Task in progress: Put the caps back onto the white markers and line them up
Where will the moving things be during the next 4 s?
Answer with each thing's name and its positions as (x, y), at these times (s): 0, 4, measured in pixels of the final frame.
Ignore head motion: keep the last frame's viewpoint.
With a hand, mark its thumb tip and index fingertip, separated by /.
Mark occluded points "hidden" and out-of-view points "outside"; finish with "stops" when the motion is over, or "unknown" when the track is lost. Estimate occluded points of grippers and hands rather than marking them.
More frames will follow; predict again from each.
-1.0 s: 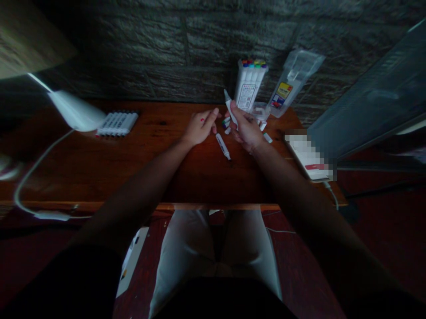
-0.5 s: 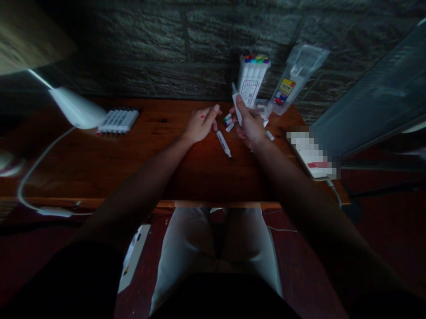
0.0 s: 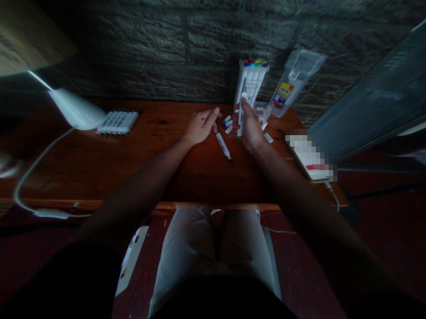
left hand: (220, 106)/(223, 117) (231, 139)/(226, 135)
right hand: (246, 91)/(234, 107) (235, 96)/(235, 117)

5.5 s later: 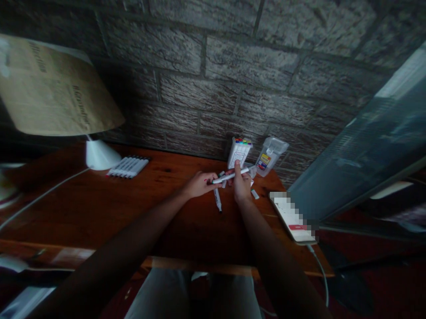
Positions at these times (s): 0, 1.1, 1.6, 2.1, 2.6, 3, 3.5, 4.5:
white marker with green tip: (230, 176) (225, 174) (228, 172) (230, 169) (232, 170) (230, 172) (229, 167) (225, 172)
left hand: (221, 187)/(218, 186) (217, 179)/(217, 178) (219, 177)/(219, 178) (218, 176)/(218, 178) (217, 172)/(217, 177) (213, 168)/(216, 174) (214, 169)/(215, 177) (214, 169)/(215, 179)
right hand: (236, 161)/(229, 175) (219, 168)/(219, 174) (223, 166)/(222, 173) (223, 166)/(222, 169) (227, 165)/(226, 169) (230, 163)/(226, 166) (230, 163)/(225, 164) (224, 165)/(218, 168)

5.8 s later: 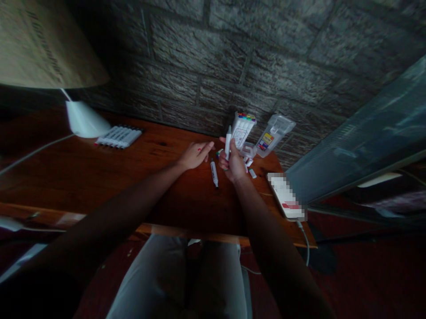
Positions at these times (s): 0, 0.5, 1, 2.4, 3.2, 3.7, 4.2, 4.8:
left hand: (214, 142)/(215, 152) (214, 142)/(214, 153) (214, 143)/(211, 158) (214, 141)/(215, 155) (214, 142)/(216, 153) (215, 141)/(216, 154) (215, 141)/(210, 160) (214, 141)/(215, 155)
right hand: (230, 135)/(220, 138) (229, 135)/(218, 139) (220, 140)/(215, 145) (232, 134)/(219, 152) (233, 136)/(220, 149) (229, 136)/(218, 147) (222, 138)/(211, 147) (221, 140)/(218, 145)

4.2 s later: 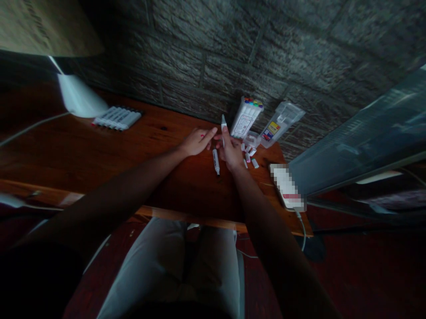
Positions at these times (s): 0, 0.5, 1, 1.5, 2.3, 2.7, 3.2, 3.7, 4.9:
white marker with green tip: (225, 135) (224, 136) (231, 132) (223, 134) (211, 138) (213, 142) (214, 143) (212, 142) (219, 137)
left hand: (217, 128)/(211, 148) (217, 128)/(217, 144) (217, 128)/(217, 143) (218, 129)/(212, 146) (208, 118)/(218, 131) (210, 117)/(223, 133) (214, 116)/(224, 137) (214, 121)/(222, 140) (215, 115)/(215, 133)
right hand: (226, 125)/(214, 135) (224, 126)/(220, 133) (233, 122)/(222, 134) unknown

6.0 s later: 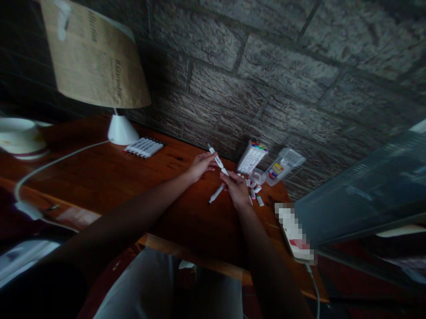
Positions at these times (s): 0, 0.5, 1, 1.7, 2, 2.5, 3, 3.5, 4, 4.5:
white marker with green tip: (220, 163) (226, 165) (222, 167) (225, 168) (226, 170) (241, 167) (246, 166) (239, 172) stops
left hand: (219, 153)/(217, 157) (220, 167)/(225, 166) (217, 166)/(223, 166) (220, 166)/(224, 167) (224, 168)/(231, 168) (218, 164)/(222, 163) (219, 169)/(223, 169) stops
right hand: (220, 173)/(221, 172) (240, 167)/(238, 169) unknown

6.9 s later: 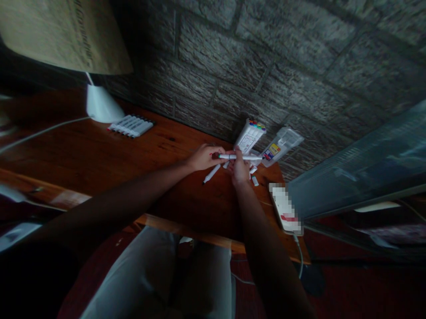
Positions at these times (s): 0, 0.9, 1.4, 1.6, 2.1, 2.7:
white marker with green tip: (240, 157) (239, 158) (236, 159) (238, 160) (232, 136) (217, 138)
left hand: (226, 160)/(226, 158) (229, 175)/(228, 174) (228, 174)/(225, 172) (228, 172)/(227, 171) (226, 152)/(225, 152) (215, 146)/(215, 146)
right hand: (239, 143)/(228, 153) (242, 141)/(236, 157) (235, 141)/(231, 157) (235, 144)/(234, 161) (232, 145)/(231, 147) (234, 156)/(232, 152)

